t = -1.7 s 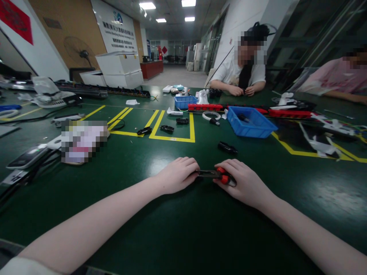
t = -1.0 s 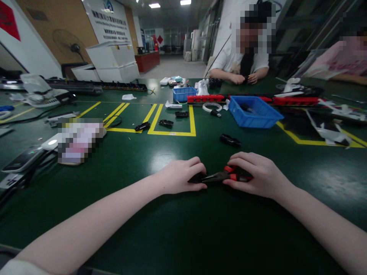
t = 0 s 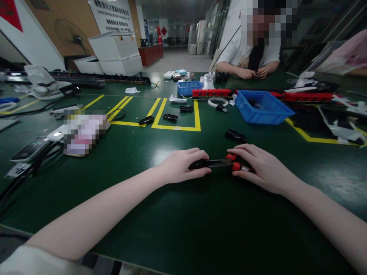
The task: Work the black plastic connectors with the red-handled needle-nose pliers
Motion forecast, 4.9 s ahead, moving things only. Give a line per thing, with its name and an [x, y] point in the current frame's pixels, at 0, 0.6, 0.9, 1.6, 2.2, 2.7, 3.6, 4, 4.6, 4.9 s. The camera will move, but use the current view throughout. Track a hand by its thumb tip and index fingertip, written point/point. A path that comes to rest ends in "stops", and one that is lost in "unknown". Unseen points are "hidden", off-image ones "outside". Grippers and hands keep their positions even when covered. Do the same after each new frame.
red-handled needle-nose pliers: [232, 163] [236, 163] [236, 163] [235, 165] [237, 162] [236, 163] [233, 169] [232, 170] [230, 172] [230, 172]
black plastic connector: [199, 164] [199, 166] [199, 165] [200, 169] [201, 169] [200, 169] [200, 175] stops
left hand: [210, 170]/[208, 162] [211, 175]/[207, 165] [210, 173]/[206, 164] [212, 179]/[208, 170] [212, 179]/[210, 170] [212, 177]/[209, 170] [213, 187]/[209, 175] [213, 187]/[209, 175] [212, 189]/[203, 177] [212, 189]/[202, 177]
right hand: [232, 170]/[227, 152] [235, 170]/[235, 155] [235, 172]/[237, 158] [237, 169]/[235, 158] [245, 161]/[234, 152] [242, 164]/[236, 156] [237, 166]/[230, 157] [236, 169]/[229, 160] [227, 178]/[225, 161] [226, 180]/[224, 161]

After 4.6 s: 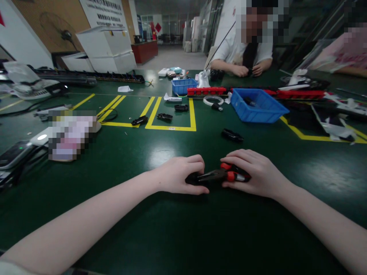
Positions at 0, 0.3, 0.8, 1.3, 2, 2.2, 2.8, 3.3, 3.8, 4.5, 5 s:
red-handled needle-nose pliers: [226, 173] [226, 174] [226, 173] [230, 166] stops
black plastic connector: [195, 179] [194, 179] [195, 176] [196, 175] [194, 171] [195, 172] [197, 174] [200, 177] [199, 179] [195, 176] [196, 176]
left hand: [208, 192]/[198, 179] [208, 193]/[197, 179] [206, 187]/[195, 178] [196, 182]/[196, 181] [194, 178]/[198, 174] [194, 178]/[195, 176] [195, 179]/[200, 175] [192, 177]/[197, 177] [196, 179]/[196, 179] [192, 180]/[197, 178] [191, 179]/[199, 177]
right hand: [223, 180]/[221, 161] [222, 182]/[220, 162] [223, 179]/[221, 163] [227, 172]/[227, 157] [227, 174]/[227, 157] [226, 174]/[227, 157] [226, 173]/[226, 157] [226, 174]/[225, 158] [226, 174]/[223, 158] stops

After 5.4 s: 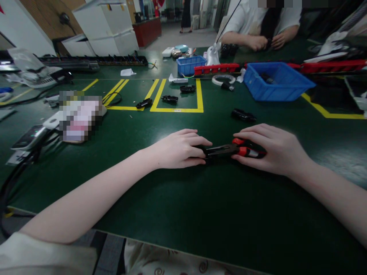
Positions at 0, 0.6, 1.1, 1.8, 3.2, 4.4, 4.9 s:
red-handled needle-nose pliers: [239, 148] [239, 148] [239, 147] [239, 145] [250, 141] [250, 142] [247, 145]
left hand: [201, 161]/[205, 160] [199, 158]/[203, 159] [211, 165]/[206, 157] [202, 154]/[204, 153] [213, 143]/[214, 145] [214, 148]/[214, 149] [214, 146]/[213, 147]
right hand: [235, 155]/[231, 139] [235, 155]/[233, 138] [235, 153]/[233, 138] [236, 151]/[233, 136] [242, 147]/[240, 128] [241, 148]/[241, 135] [240, 150]/[241, 140]

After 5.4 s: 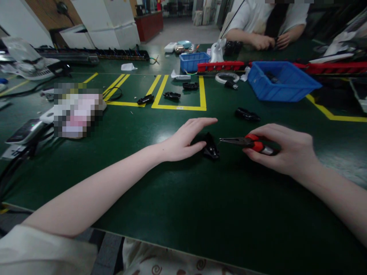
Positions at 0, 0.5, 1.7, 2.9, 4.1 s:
black plastic connector: [210, 147] [210, 151] [214, 157] [215, 150] [216, 148]
left hand: [205, 143]/[220, 124] [212, 159]/[214, 145] [219, 172]/[219, 154] [221, 162]/[221, 144] [219, 159]/[222, 143]

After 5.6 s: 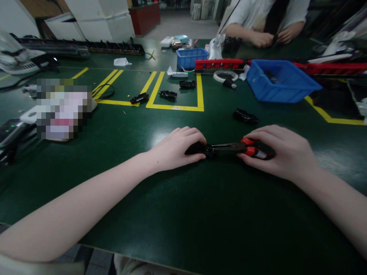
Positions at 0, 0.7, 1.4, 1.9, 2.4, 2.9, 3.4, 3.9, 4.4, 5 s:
red-handled needle-nose pliers: [245, 147] [252, 142] [249, 141] [258, 132] [243, 137] [243, 137] [241, 139] [238, 145] [238, 146] [238, 149]
black plastic connector: [201, 150] [204, 151] [208, 152] [207, 154] [204, 153] [195, 143] [190, 138] [192, 142] [193, 143] [197, 145]
left hand: [203, 156]/[205, 146] [205, 158]/[212, 139] [201, 147]/[205, 153] [209, 160]/[218, 150] [207, 157]/[216, 148] [200, 150]/[208, 141] [197, 144]/[202, 136] [199, 150]/[204, 143] [200, 151]/[208, 136] [205, 155]/[201, 141]
right hand: [240, 153]/[243, 142] [244, 147]/[247, 137] [242, 148]/[247, 134] [248, 141]/[254, 125] [240, 146]/[244, 131] [252, 151]/[258, 138] [245, 151]/[255, 134] [243, 158]/[250, 136] [245, 158]/[247, 138] [245, 160]/[248, 142]

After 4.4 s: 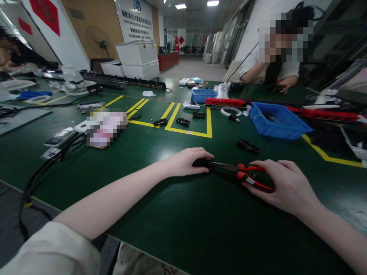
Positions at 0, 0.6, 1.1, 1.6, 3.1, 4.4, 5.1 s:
black plastic connector: [202, 163] [205, 166] [203, 168] stops
left hand: [208, 171]/[215, 159] [212, 175]/[208, 163] [211, 181]/[202, 169] [213, 181]/[199, 171] [214, 181]/[199, 172] stops
right hand: [246, 182]/[247, 165] [246, 184]/[248, 168] [249, 186]/[250, 170] [249, 184]/[247, 162] [250, 183]/[240, 165] [252, 186]/[244, 171] [251, 181]/[245, 163]

